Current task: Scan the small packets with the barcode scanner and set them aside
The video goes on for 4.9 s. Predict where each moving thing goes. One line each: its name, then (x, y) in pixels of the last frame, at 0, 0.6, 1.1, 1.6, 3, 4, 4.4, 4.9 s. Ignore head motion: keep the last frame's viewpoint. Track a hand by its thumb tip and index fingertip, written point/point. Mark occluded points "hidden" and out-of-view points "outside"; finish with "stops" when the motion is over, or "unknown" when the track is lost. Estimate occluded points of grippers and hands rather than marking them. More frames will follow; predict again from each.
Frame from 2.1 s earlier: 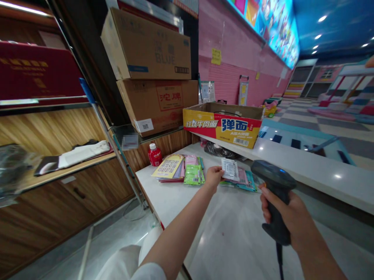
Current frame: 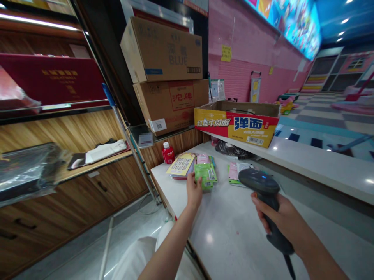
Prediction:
black barcode scanner: (266, 201) (244, 211) (244, 210) (264, 200) (301, 191) (288, 194) (260, 199) (246, 207)
green packet: (203, 176) (195, 178) (196, 178) (209, 180) (250, 171) stops
pink packet: (202, 159) (202, 159) (202, 159) (202, 159) (202, 159) (207, 156) (201, 175) (199, 177)
left hand: (201, 178)/(198, 175) (194, 182)/(191, 180) (195, 182)/(191, 180) (207, 178)/(203, 176) (222, 165)/(224, 165) (204, 159)/(205, 158) (199, 177)/(198, 178) (196, 180)/(196, 180)
right hand: (249, 197)/(253, 198) (233, 216)/(237, 218) (232, 215)/(238, 216) (247, 198)/(252, 201) (281, 183)/(282, 186) (269, 191)/(273, 199) (247, 199)/(250, 200) (234, 211)/(239, 214)

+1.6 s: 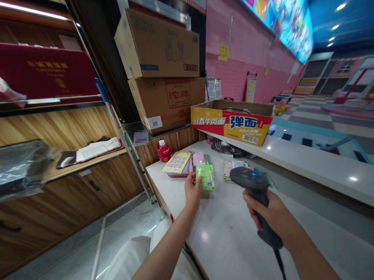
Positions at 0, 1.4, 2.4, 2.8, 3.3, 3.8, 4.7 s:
black barcode scanner: (257, 196) (292, 186) (280, 190) (254, 195) (240, 203) (240, 203) (291, 186)
green packet: (205, 177) (245, 168) stops
pink packet: (199, 159) (199, 159) (203, 155) (197, 172) (195, 175) (195, 175) (233, 163)
left hand: (202, 176)/(199, 174) (218, 163)/(219, 163) (200, 157)/(201, 156) (195, 175)/(194, 176) (192, 178)/(192, 178) (192, 178)/(192, 178) (230, 165)/(227, 164)
right hand: (241, 194)/(246, 197) (274, 178)/(275, 182) (263, 187)/(266, 194) (241, 195)/(244, 197) (229, 207)/(234, 210) (228, 207)/(233, 210) (272, 179)/(272, 181)

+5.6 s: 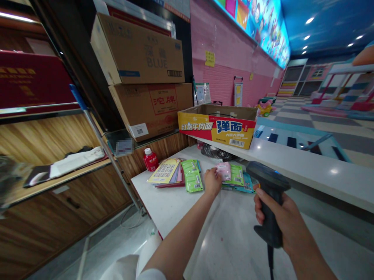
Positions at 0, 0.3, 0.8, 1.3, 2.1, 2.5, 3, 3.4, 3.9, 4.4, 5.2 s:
pink packet: (224, 171) (219, 171) (217, 171) (211, 169) (216, 161) (219, 159) (228, 170) stops
left hand: (218, 175)/(218, 169) (220, 176)/(219, 171) (221, 178)/(211, 170) (214, 172)/(203, 163) (219, 161)/(213, 158) (219, 155)/(213, 157) (231, 167)/(220, 158) (236, 181)/(228, 165) (239, 187)/(237, 170) (238, 188)/(231, 167) (238, 190)/(233, 169)

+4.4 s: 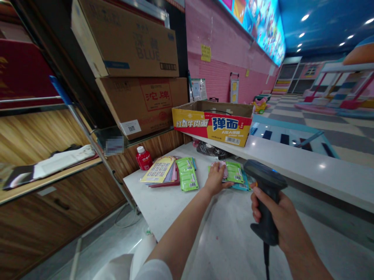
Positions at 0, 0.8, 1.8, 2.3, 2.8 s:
left hand: (233, 186)/(226, 166) (233, 189)/(228, 168) (228, 185)/(217, 167) (230, 190)/(222, 168) (226, 188)/(219, 170)

